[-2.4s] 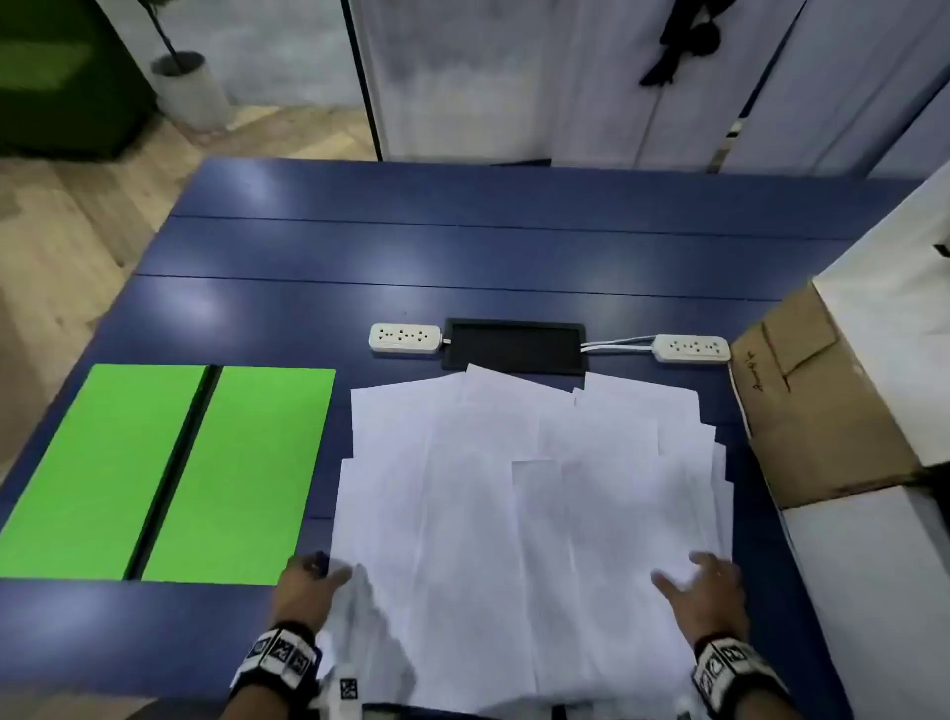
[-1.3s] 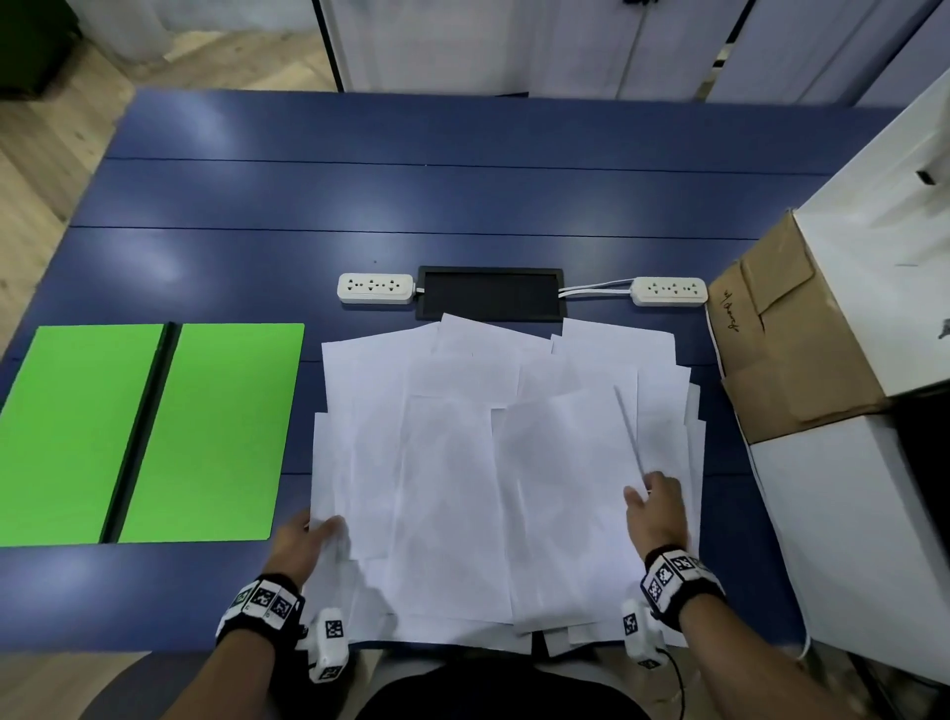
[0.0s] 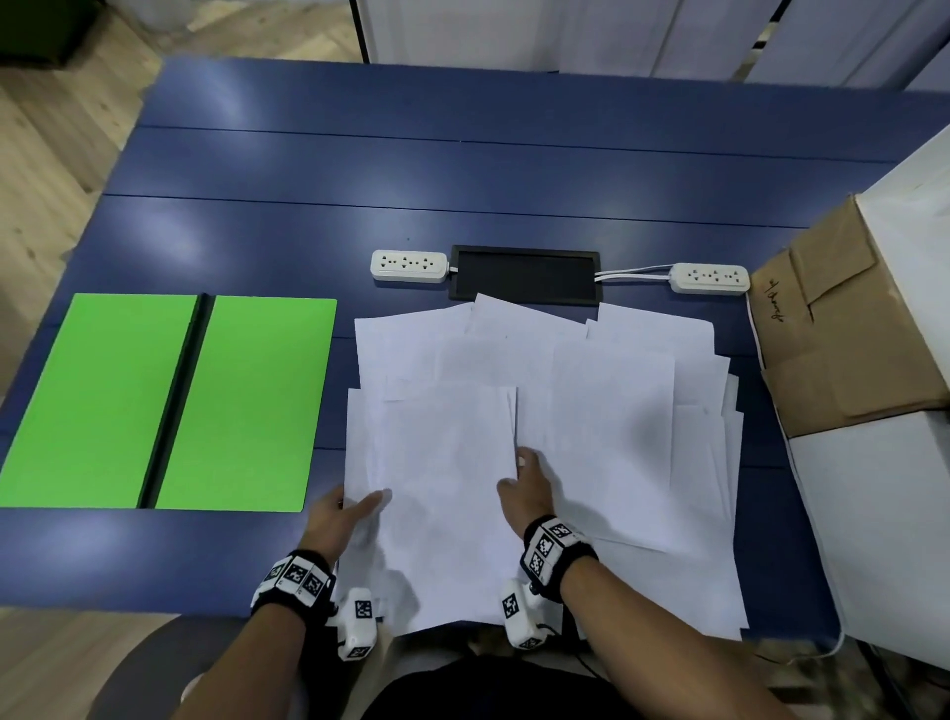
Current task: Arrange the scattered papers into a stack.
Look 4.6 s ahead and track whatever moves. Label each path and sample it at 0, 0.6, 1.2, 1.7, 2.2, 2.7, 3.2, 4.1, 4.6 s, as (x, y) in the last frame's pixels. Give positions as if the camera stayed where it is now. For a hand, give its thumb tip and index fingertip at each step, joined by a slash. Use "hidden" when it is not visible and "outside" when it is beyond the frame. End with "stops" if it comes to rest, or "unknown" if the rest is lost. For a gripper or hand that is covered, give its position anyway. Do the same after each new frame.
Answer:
white paper sheets: (505, 475) (515, 475) (513, 469) (517, 465) (524, 448) (525, 430) (484, 475) (494, 473) (504, 479)
left hand: (381, 495)/(376, 491) (374, 514)/(369, 498) (376, 513)/(369, 497) (375, 512)/(367, 502) (371, 515)/(364, 505) (370, 488)/(370, 504) (341, 471)/(351, 484) (367, 507)/(361, 493) (369, 506)/(364, 494)
right hand: (508, 484)/(509, 456) (612, 471)/(676, 462) (540, 448)/(556, 445) (564, 442)/(577, 439) (667, 414)/(667, 393) (637, 394)/(637, 372) (512, 481)/(533, 448) (584, 466)/(587, 450) (652, 504)/(708, 495)

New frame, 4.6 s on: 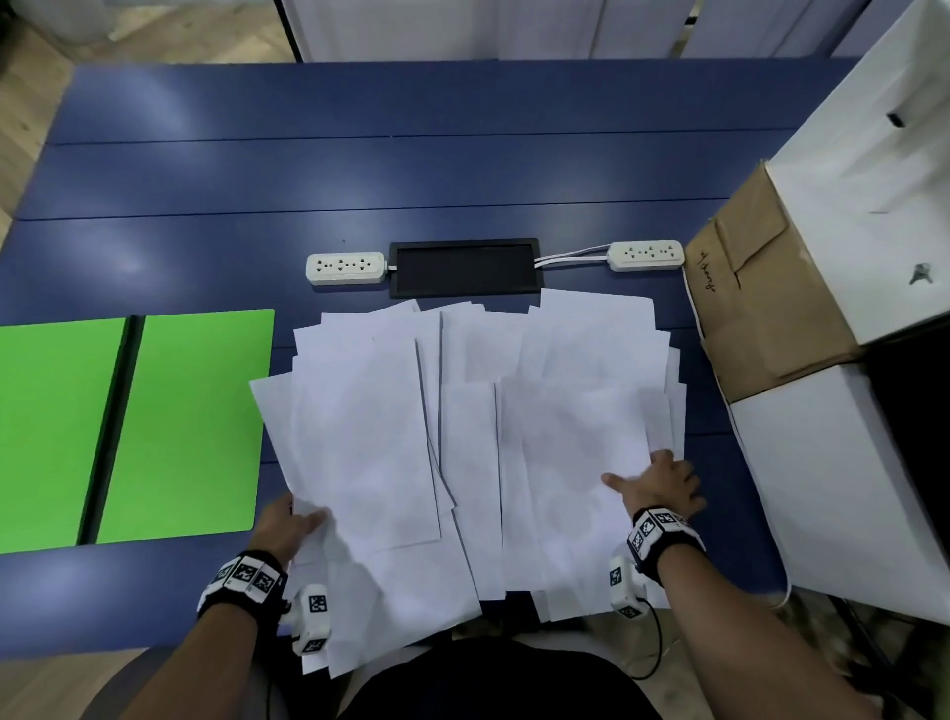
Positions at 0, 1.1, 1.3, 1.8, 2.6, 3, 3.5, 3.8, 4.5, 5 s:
white paper sheets: (460, 472) (465, 471) (468, 472) (467, 470) (468, 467) (469, 467) (468, 465) (473, 461) (472, 462) (488, 443)
right hand: (603, 481)/(656, 467) (599, 467)/(610, 458) (603, 464)/(623, 450) (629, 443)/(643, 448) (603, 429)/(619, 424) (635, 421)/(653, 423) (647, 415)/(667, 395) (682, 394)/(695, 383) (715, 346)/(715, 336) (691, 326)/(720, 320)

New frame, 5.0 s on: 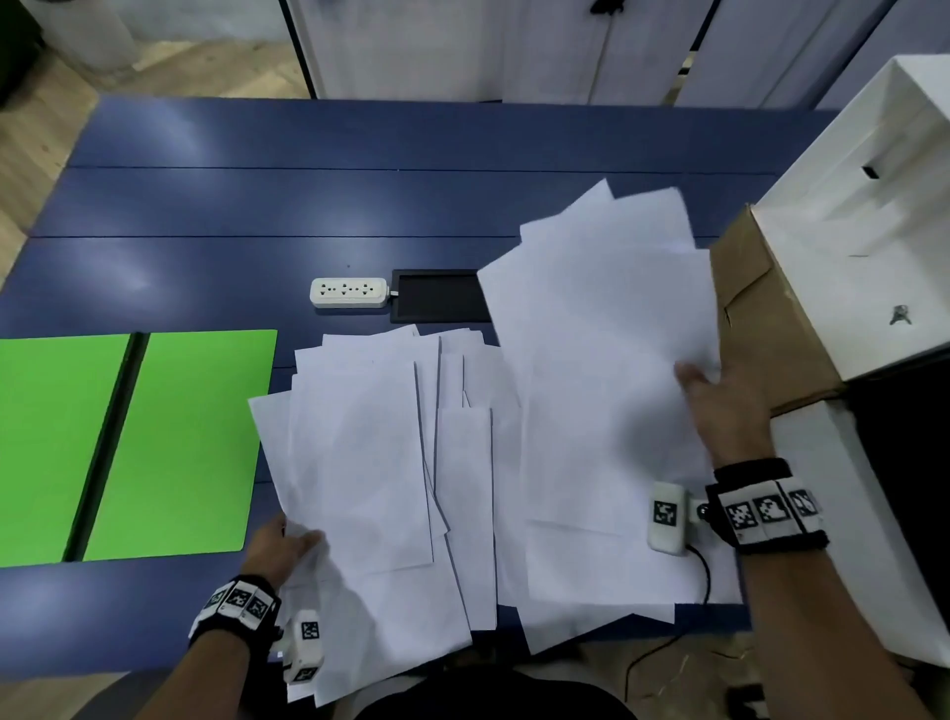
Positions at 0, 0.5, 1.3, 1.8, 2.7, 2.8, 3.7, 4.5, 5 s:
white paper sheets: (482, 468) (464, 493) (465, 494) (464, 494) (449, 474) (429, 485) (422, 458) (406, 493) (412, 492)
left hand: (314, 537)/(307, 526) (313, 536)/(308, 527) (313, 536)/(307, 528) (314, 536)/(307, 527) (291, 491)/(304, 515) (268, 485)/(309, 502) (331, 536)/(312, 526) (325, 527)/(314, 518) (320, 534)/(311, 524)
right hand: (680, 359)/(708, 353) (618, 435)/(625, 431) (639, 458)/(676, 462) (636, 460)/(650, 451) (577, 415)/(587, 399) (530, 440)/(537, 422) (494, 404)/(499, 390) (484, 472)/(506, 451) (527, 465)/(537, 462)

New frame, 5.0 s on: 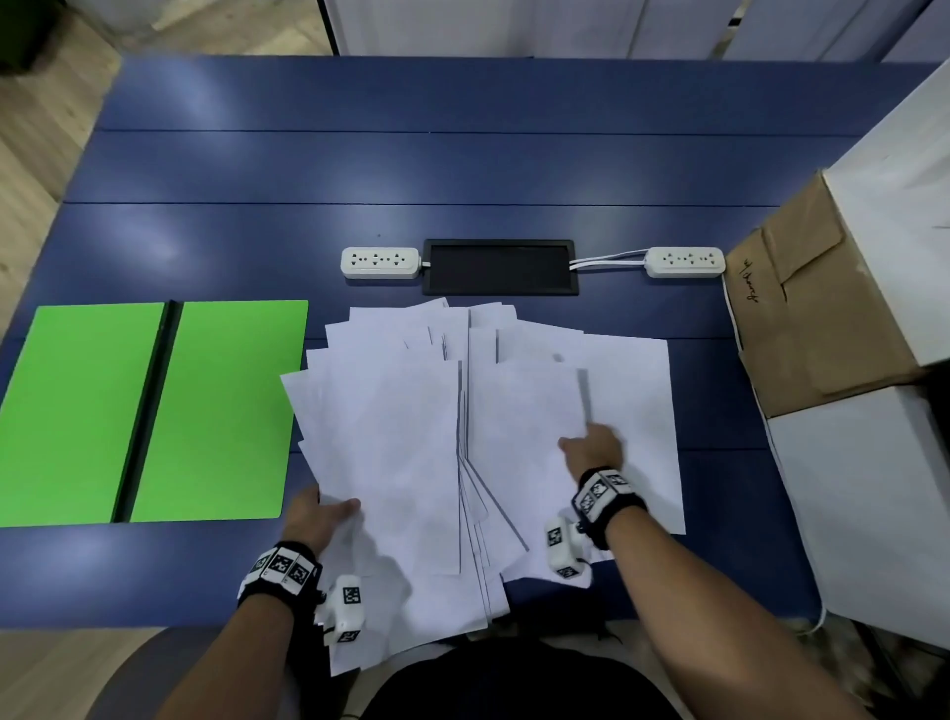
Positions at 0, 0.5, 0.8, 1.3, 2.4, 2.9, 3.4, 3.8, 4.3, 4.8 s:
white paper sheets: (445, 468) (448, 468) (438, 468) (422, 468) (417, 474) (453, 456) (440, 480) (439, 478) stops
left hand: (354, 505)/(346, 495) (355, 505)/(345, 492) (356, 506)/(345, 494) (359, 505)/(351, 490) (360, 508)/(353, 491) (370, 503)/(358, 486) (366, 447)/(377, 482) (403, 478)/(395, 467) (416, 468)/(408, 459) (414, 475)/(406, 465)
right hand: (563, 445)/(572, 441) (589, 444)/(630, 423) (565, 438)/(599, 422) (515, 421)/(541, 411) (506, 432)/(499, 429) (651, 389)/(664, 392) (499, 470)/(510, 459) (489, 465)/(508, 454) (485, 461)/(516, 437) (482, 465)/(497, 444)

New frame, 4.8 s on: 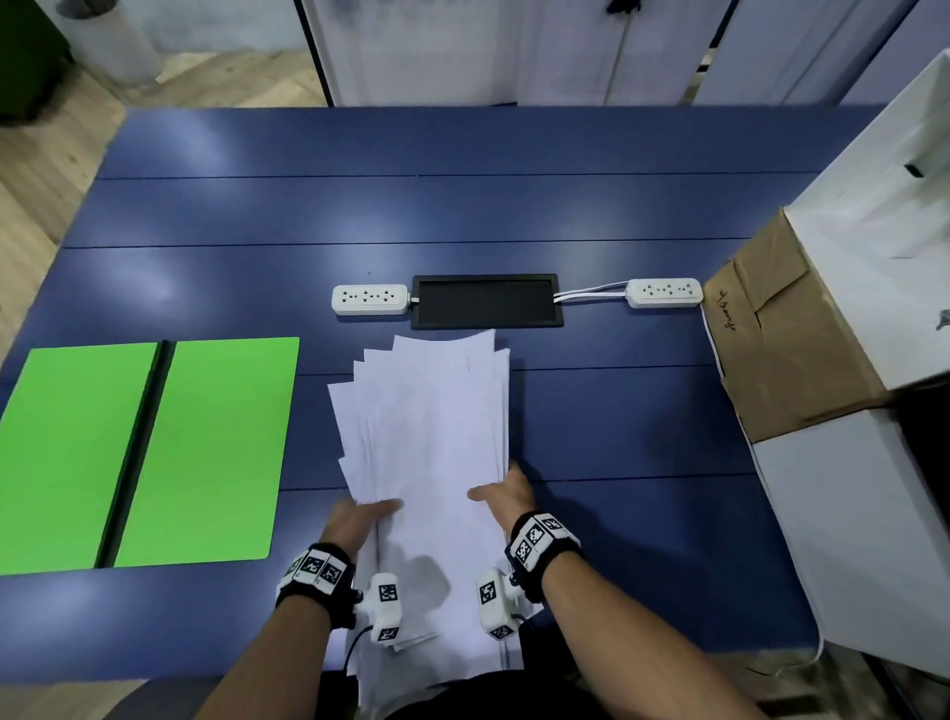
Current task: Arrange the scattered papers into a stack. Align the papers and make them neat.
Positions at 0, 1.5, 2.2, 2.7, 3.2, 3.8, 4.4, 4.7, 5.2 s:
white paper sheets: (430, 505) (458, 324) (463, 336) stops
left hand: (403, 510)/(396, 500) (412, 410)/(397, 380) (416, 414)/(399, 381) (424, 417)/(405, 376) (435, 426)/(420, 388) stops
right hand: (472, 498)/(487, 476) (524, 381)/(529, 352) (526, 374)/(529, 360) (551, 299)/(543, 303) (541, 296)/(574, 277) (563, 290)/(577, 280) (592, 278)/(575, 285) (566, 297)/(582, 277) (555, 303)/(588, 276)

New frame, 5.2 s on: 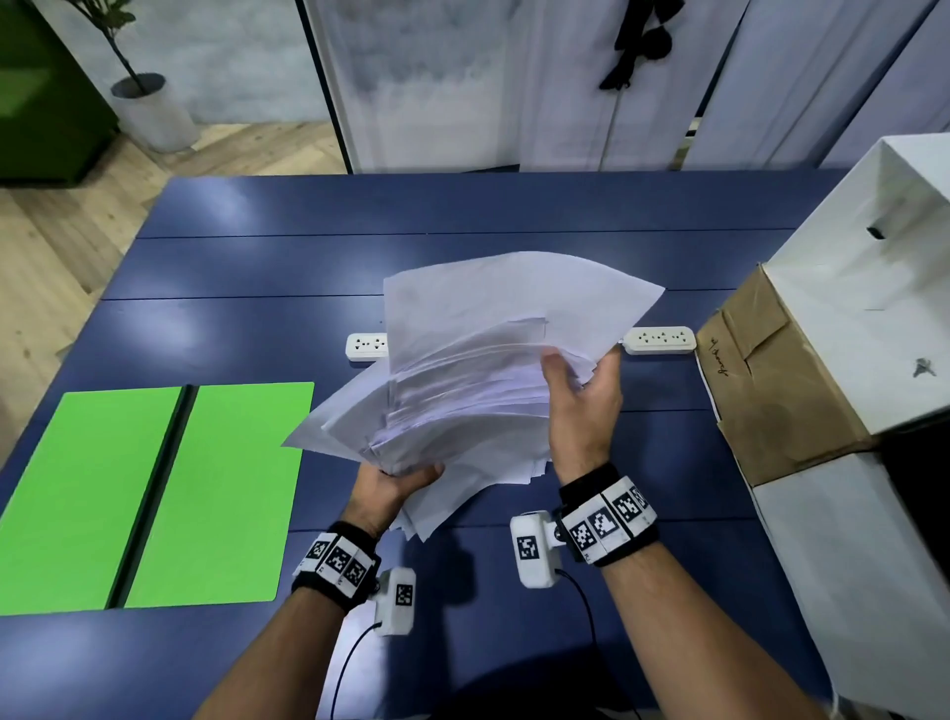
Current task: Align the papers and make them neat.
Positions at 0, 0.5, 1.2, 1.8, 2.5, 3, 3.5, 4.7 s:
white paper sheets: (472, 383) (475, 391) (473, 387) (467, 389) (476, 408) (459, 410) (457, 410) (458, 398)
left hand: (441, 470)/(431, 435) (444, 474)/(438, 439) (445, 474)/(442, 441) (435, 460)/(442, 448) (441, 473)/(432, 448) (425, 452)/(432, 440) (404, 464)/(398, 458) (424, 444)/(419, 442)
right hand: (549, 354)/(578, 329) (550, 329)/(591, 320) (524, 352)/(583, 333) (506, 356)/(565, 327) (576, 373)/(564, 400) (577, 377)/(579, 342) (552, 414)/(570, 375) (523, 384)/(533, 402)

